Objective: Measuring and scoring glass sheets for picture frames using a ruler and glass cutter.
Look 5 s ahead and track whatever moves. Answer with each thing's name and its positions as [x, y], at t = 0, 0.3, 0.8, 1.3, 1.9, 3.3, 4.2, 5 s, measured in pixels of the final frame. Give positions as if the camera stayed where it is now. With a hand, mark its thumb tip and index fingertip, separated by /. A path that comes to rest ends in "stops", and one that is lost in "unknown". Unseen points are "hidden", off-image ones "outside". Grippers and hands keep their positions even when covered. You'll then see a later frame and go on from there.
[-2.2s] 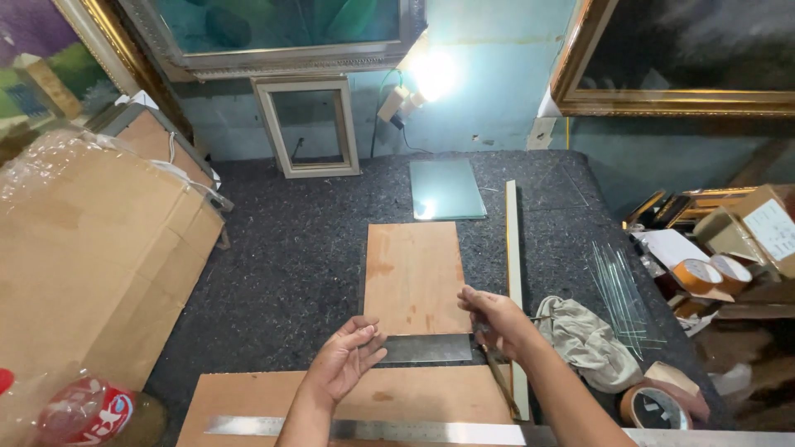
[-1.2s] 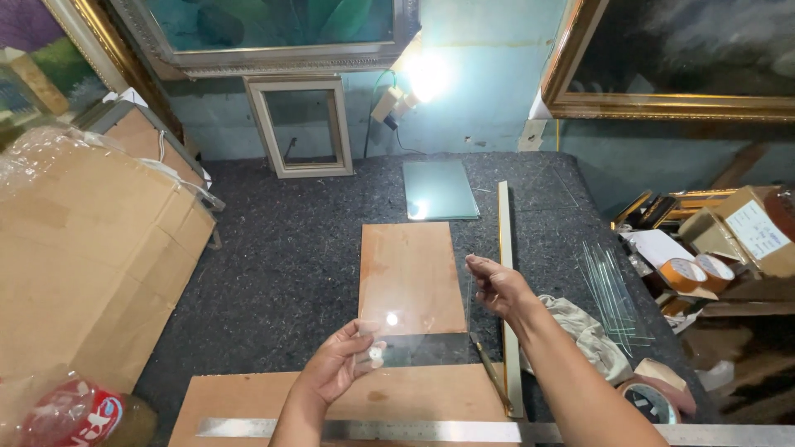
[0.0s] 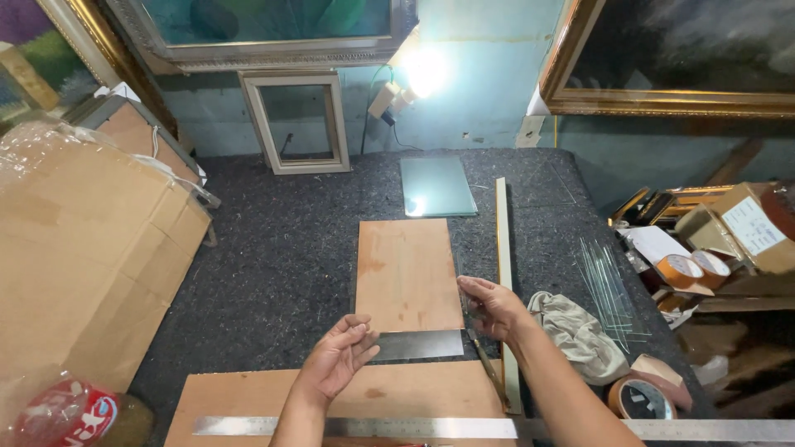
clear glass sheet: [409, 309] [399, 307] [420, 313] [393, 288] [371, 273] [364, 276] [351, 273] [351, 273]
long gold-edged straightedge: [506, 286] [506, 286] [506, 286] [506, 286] [508, 281] [406, 290] [370, 291] [370, 291]
thin glass offcut strip: [465, 305] [515, 286] [622, 294] [624, 291] hidden hidden hidden hidden
left hand: [362, 328]/[363, 319] [357, 328]/[356, 322] [388, 328]/[388, 321] [355, 306]/[359, 301] [338, 289]/[341, 286] [374, 310]/[366, 282] [319, 357]/[306, 387] [388, 409]/[377, 416]
right hand: [461, 280]/[457, 278] [511, 286]/[513, 285] [629, 302]/[630, 316] [577, 298]/[549, 331] [512, 308]/[519, 343] [401, 342]/[421, 312] [482, 323]/[487, 322] [531, 323]/[537, 304]

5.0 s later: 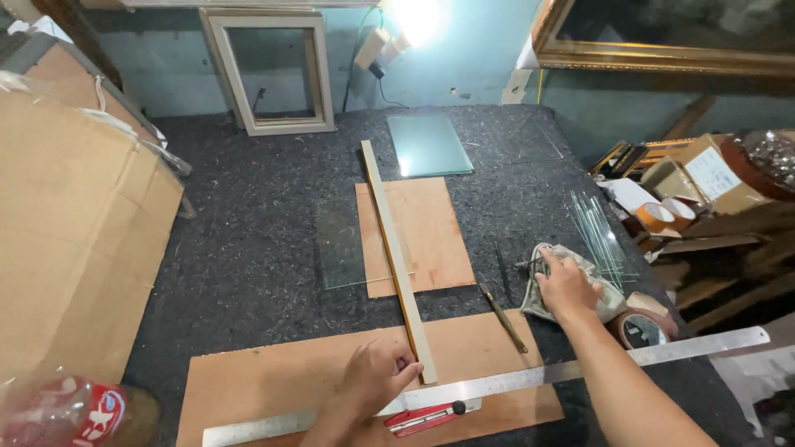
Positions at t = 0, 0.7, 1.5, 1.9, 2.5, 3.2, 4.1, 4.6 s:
small black brush: [532, 263] [267, 245] [122, 281] [153, 287] [235, 288] [227, 283] [183, 310] [199, 286]
plastic bottle with red label: [77, 413] [77, 413] [149, 351] [159, 346] [174, 409] [120, 429] [108, 418] [88, 380]
red bottle cap: outside outside [120, 311] [141, 311] [222, 306] [235, 397] stops
left hand: [418, 367]/[407, 374] [78, 406]/outside [180, 349]/[65, 353] [185, 363]/[106, 337] [181, 422]/[153, 352] [139, 430]/[85, 363] [146, 419]/[92, 353] [102, 385]/outside
right hand: [540, 272]/[542, 255] [267, 245]/[275, 275] [74, 316]/[164, 309] [127, 309]/[167, 303] [231, 313]/[226, 301] [233, 284]/[225, 288] [191, 304]/[199, 299] [227, 282]/[227, 299]

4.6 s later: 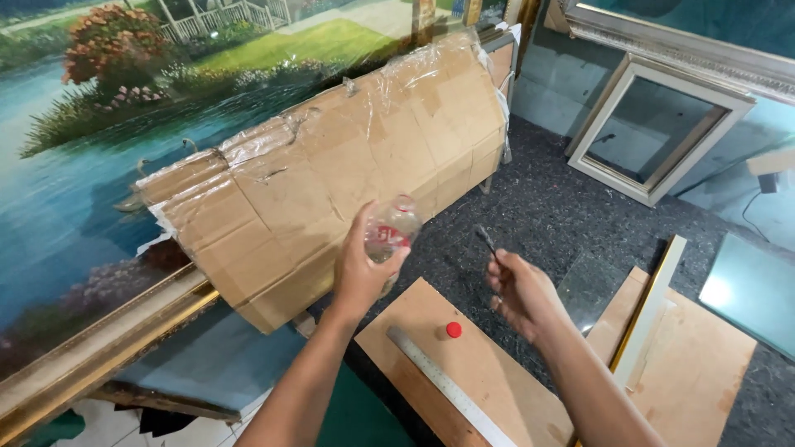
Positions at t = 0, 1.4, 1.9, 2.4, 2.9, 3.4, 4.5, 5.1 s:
small black brush: [488, 243] [587, 338] [587, 338] [587, 338] [609, 342] [655, 376] [642, 359] [637, 348]
plastic bottle with red label: [388, 241] [393, 246] [392, 239] [387, 242] [378, 258] stops
red bottle cap: [453, 329] [455, 267] [386, 201] [385, 203] [385, 203] [385, 203] hidden hidden
left hand: [409, 252]/[372, 199] [409, 256]/[365, 222] [409, 254]/[365, 219] [412, 256]/[355, 213] [534, 322]/[526, 300] [613, 325]/[617, 314] [643, 349]/[655, 305] [635, 360]/[652, 307]
right hand: [501, 255]/[491, 265] [451, 278]/[453, 267] [390, 205]/[385, 198] [438, 206]/[442, 250] [599, 350]/[610, 353] [647, 384]/[640, 389] [647, 359]/[646, 367] [646, 346]/[646, 347]

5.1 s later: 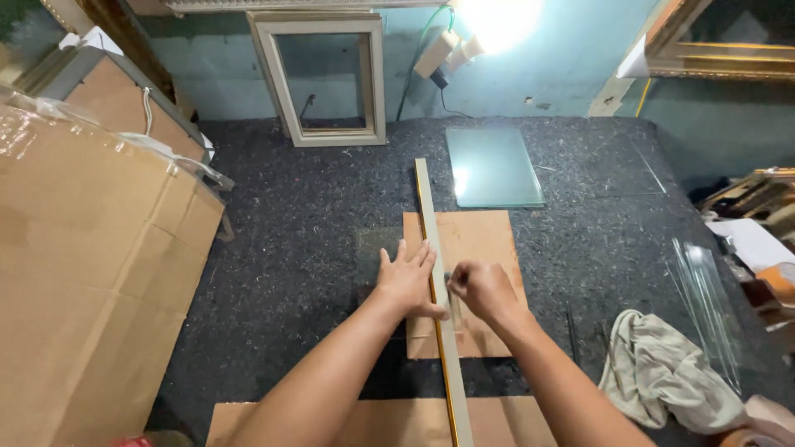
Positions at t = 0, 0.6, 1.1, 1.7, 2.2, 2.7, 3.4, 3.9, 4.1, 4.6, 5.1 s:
small black brush: [451, 281] [613, 309] stops
brass-handled glass cutter: [566, 399] [566, 399] [561, 384] [491, 328] [460, 278] [460, 293] [461, 290] [446, 224] [458, 289] [478, 328] [449, 239]
right hand: [452, 284]/[453, 283] [575, 354]/[589, 350] [568, 378]/[548, 372] [491, 337]/[487, 325] [469, 285]/[467, 291] [473, 292]/[469, 296] [469, 300]/[464, 298] [452, 235]/[448, 237] [467, 283]/[463, 291] [479, 337]/[477, 330] [465, 244]/[461, 248]

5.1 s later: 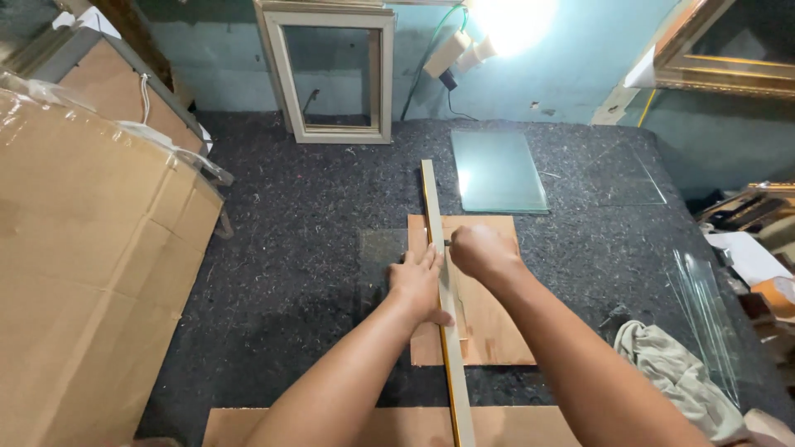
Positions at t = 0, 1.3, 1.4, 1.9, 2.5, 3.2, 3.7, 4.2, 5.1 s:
clear glass sheet: [411, 282] [411, 282] [411, 282] [411, 282] [411, 283] [476, 323] [475, 339] [476, 345] [538, 335]
long gold-edged straightedge: [443, 296] [443, 296] [443, 296] [448, 310] [519, 286] [558, 306] stops
thin glass offcut strip: hidden hidden hidden hidden hidden hidden [566, 362] [691, 329] hidden
brass-handled glass cutter: [455, 243] [458, 261] [462, 317] [486, 382] [541, 384] [543, 400] stops
left hand: [452, 322]/[439, 257] [454, 324]/[442, 259] [448, 325]/[439, 261] [461, 339]/[445, 272] [375, 323]/[341, 320] [416, 375]/[414, 357] [421, 401]/[417, 377] [432, 390]/[428, 372] [469, 360]/[484, 361]
right hand: [472, 250]/[467, 253] [466, 254]/[468, 262] [469, 314]/[468, 319] [498, 412]/[497, 411] [518, 423]/[543, 415] [573, 373]/[540, 373] [560, 375]/[557, 375] [675, 365]/[669, 366] [688, 322]/[603, 332]

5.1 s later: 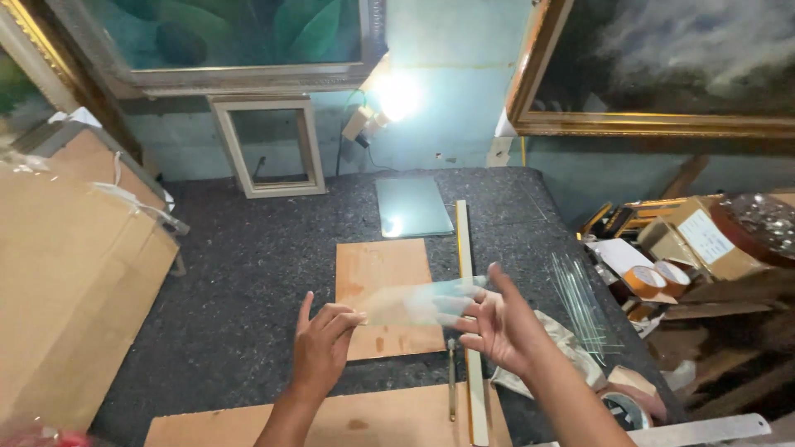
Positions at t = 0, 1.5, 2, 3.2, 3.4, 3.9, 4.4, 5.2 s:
clear glass sheet: [416, 305] [286, 296] [329, 281] [339, 295] [339, 297] [334, 292] stops
long gold-edged straightedge: [470, 313] [470, 313] [470, 313] [469, 304] [432, 287] [359, 302] stops
left hand: [356, 323]/[365, 320] [266, 332]/[264, 321] [297, 318]/[295, 305] [310, 318]/[305, 301] [338, 328]/[338, 303] [342, 323]/[340, 296] [363, 301]/[356, 267] [366, 309]/[356, 269]
right hand: [490, 266]/[450, 289] [369, 247]/[373, 234] [431, 250]/[439, 248] [475, 346]/[483, 346] [406, 343]/[432, 343] [358, 361]/[373, 331] [359, 358]/[375, 326] [425, 328]/[430, 316]

